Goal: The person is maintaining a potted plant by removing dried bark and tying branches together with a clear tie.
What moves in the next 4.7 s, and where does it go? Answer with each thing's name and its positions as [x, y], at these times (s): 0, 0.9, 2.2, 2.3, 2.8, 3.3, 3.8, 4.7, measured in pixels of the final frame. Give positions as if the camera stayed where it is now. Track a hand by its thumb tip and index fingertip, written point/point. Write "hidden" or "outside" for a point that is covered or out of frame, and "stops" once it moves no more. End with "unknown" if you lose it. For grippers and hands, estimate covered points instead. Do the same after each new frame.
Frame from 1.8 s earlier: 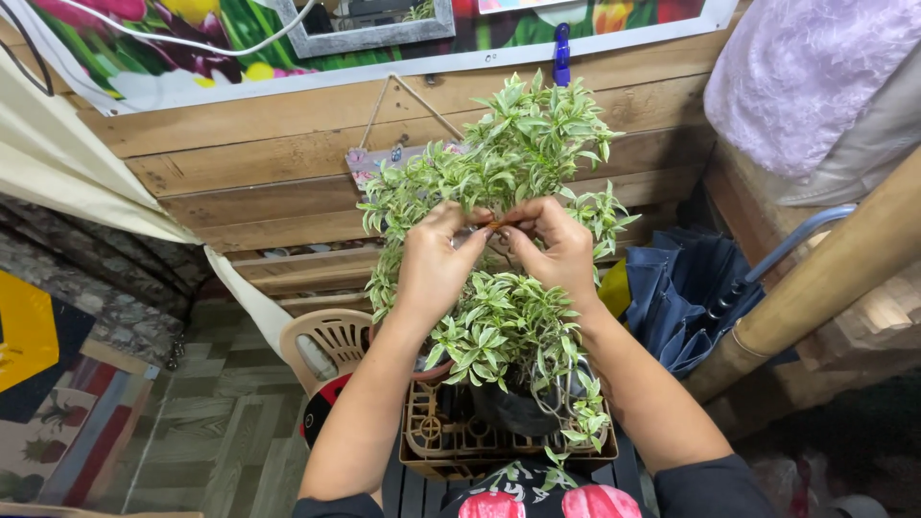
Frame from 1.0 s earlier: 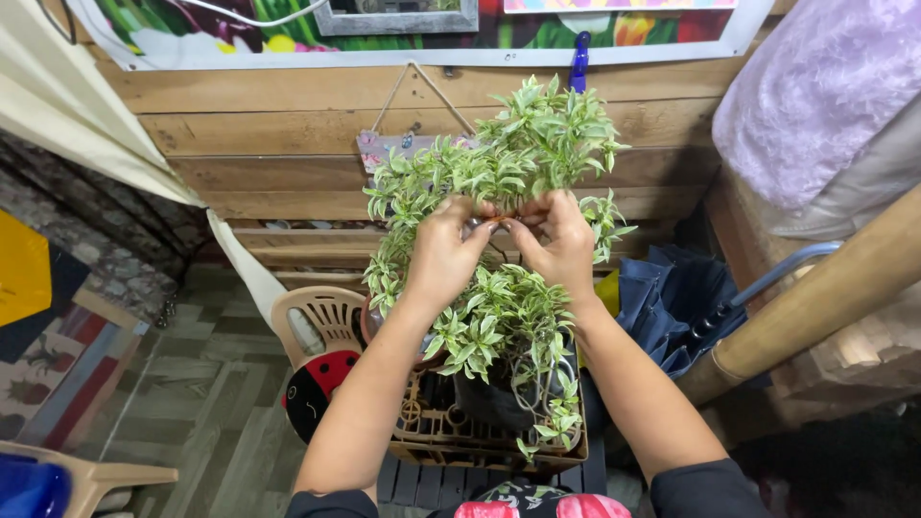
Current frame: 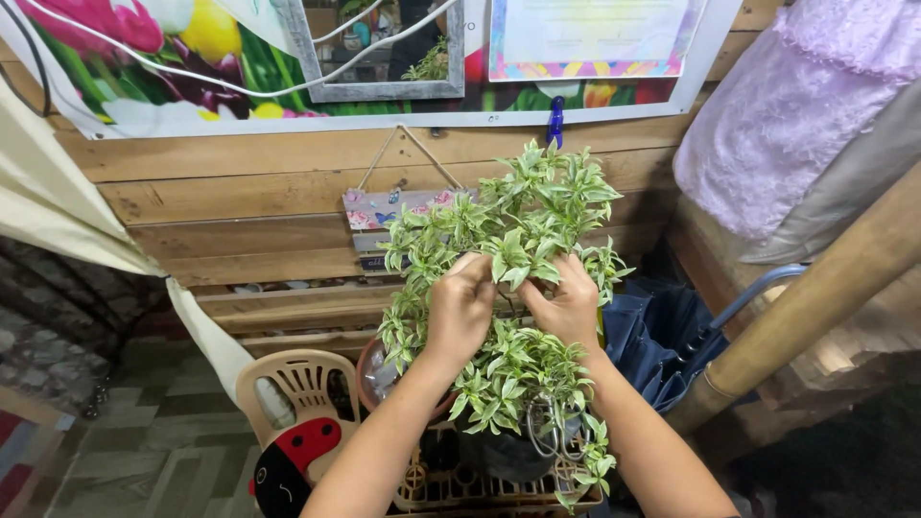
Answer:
clear plastic tie: hidden hidden [509, 296] [504, 311] [506, 314] [504, 313] [530, 292] hidden
left hand: [488, 284]/[502, 272] [496, 276]/[486, 287] [505, 271]/[502, 266] [503, 273]/[502, 267] [505, 277]/[503, 266] [505, 275]/[502, 265] [515, 283]/[514, 270] [494, 285]/[507, 280]
right hand: [521, 278]/[529, 258] [523, 273]/[540, 262] [524, 303]/[531, 293] [516, 308]/[521, 302] [513, 317]/[512, 311] [513, 319]/[512, 318] [551, 289]/[555, 284] [669, 229]/[691, 224]

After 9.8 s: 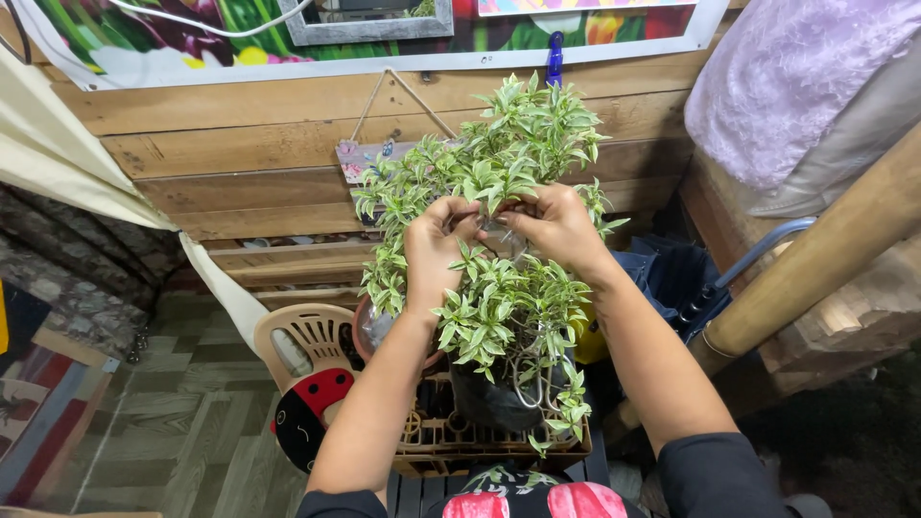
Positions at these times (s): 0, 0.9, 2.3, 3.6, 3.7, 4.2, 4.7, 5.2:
left hand: [476, 216]/[480, 206] [472, 213]/[460, 202] [478, 210]/[482, 199] [478, 212]/[489, 205] [479, 214]/[488, 205] [494, 216]/[498, 201] [484, 216]/[489, 208] [484, 216]/[488, 208]
right hand: [501, 220]/[493, 208] [502, 214]/[498, 206] [503, 216]/[499, 205] [501, 218]/[509, 202] [501, 218]/[509, 200] [509, 216]/[511, 200] [521, 214]/[518, 197] [514, 211]/[508, 196]

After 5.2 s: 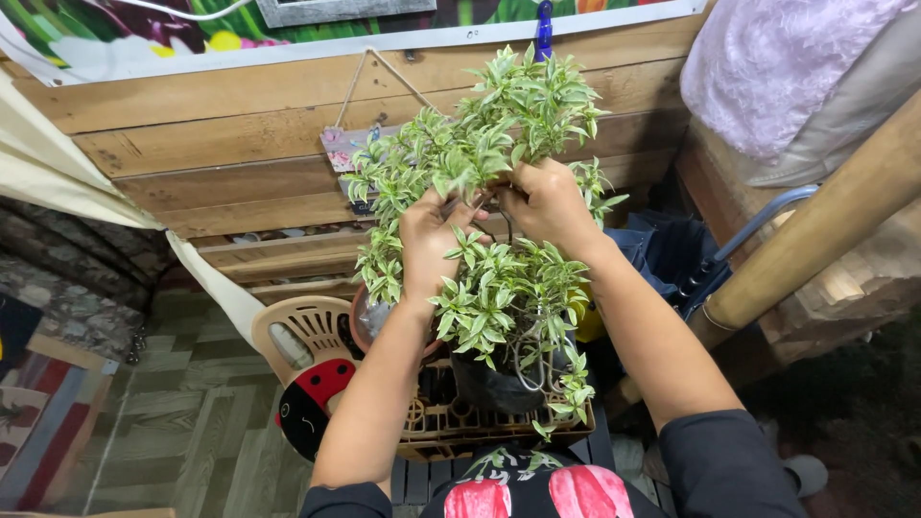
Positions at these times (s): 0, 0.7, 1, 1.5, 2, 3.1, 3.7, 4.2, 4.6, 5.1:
clear plastic tie: [484, 203] [484, 203] [483, 201] [474, 206] [463, 212] [494, 214] [491, 199] [495, 204] [490, 204] [488, 210]
right hand: [501, 191]/[494, 176] [491, 187]/[501, 171] [500, 195]/[496, 189] [507, 202]/[498, 175] [488, 205]/[472, 186] [510, 205]/[512, 195] [503, 197]/[504, 194] [501, 202]/[497, 190] stops

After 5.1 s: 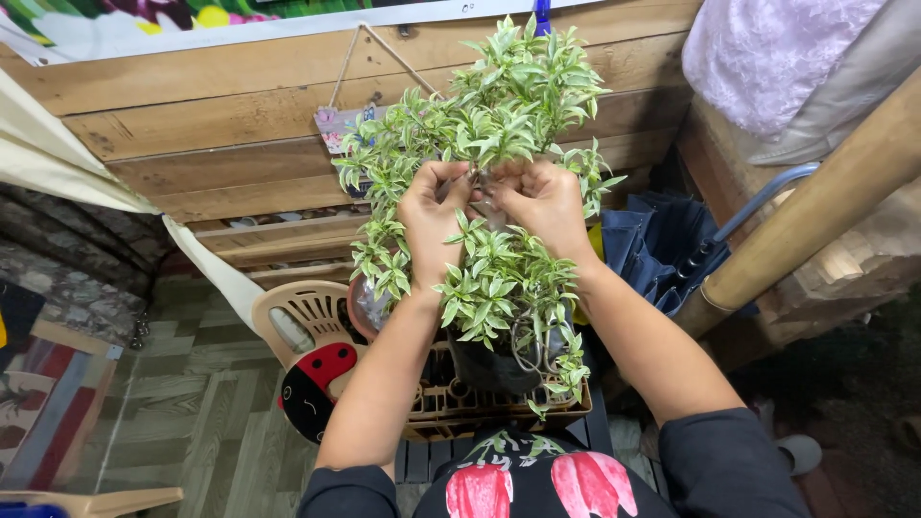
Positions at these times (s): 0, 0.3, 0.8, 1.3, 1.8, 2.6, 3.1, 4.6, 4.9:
clear plastic tie: [484, 197] [487, 196] [489, 195] [495, 192] [494, 190] [495, 180] [493, 183] [494, 193] [494, 191]
left hand: [467, 181]/[468, 171] [469, 180]/[469, 171] [462, 178]/[466, 160] [473, 191]/[472, 168] [465, 188]/[481, 164] [476, 180]/[478, 162] [480, 181]/[481, 164] [484, 176]/[471, 198] [482, 177]/[475, 188]

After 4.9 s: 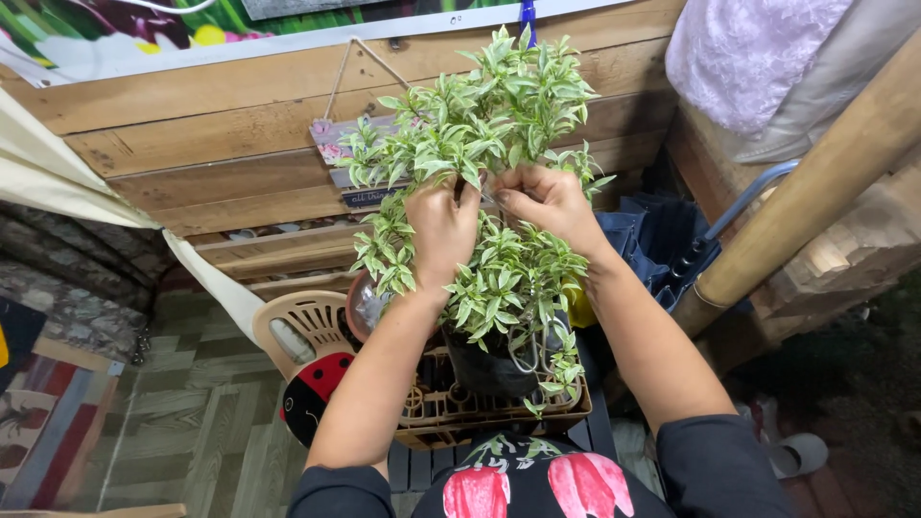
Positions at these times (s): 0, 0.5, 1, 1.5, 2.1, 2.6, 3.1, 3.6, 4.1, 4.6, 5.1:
clear plastic tie: [489, 194] [493, 196] [497, 196] [502, 197] [506, 202] [497, 190] [497, 191] [499, 202] [494, 198] [490, 208] [485, 194]
left hand: [476, 181]/[471, 192] [480, 184]/[475, 179] [487, 193]/[472, 174] [466, 186]/[478, 171] [474, 186]/[482, 168] [476, 184]/[476, 174] [479, 185]/[474, 179] [481, 184]/[470, 180] [474, 184]/[465, 179] [469, 186]/[457, 180] [467, 178]/[455, 170]

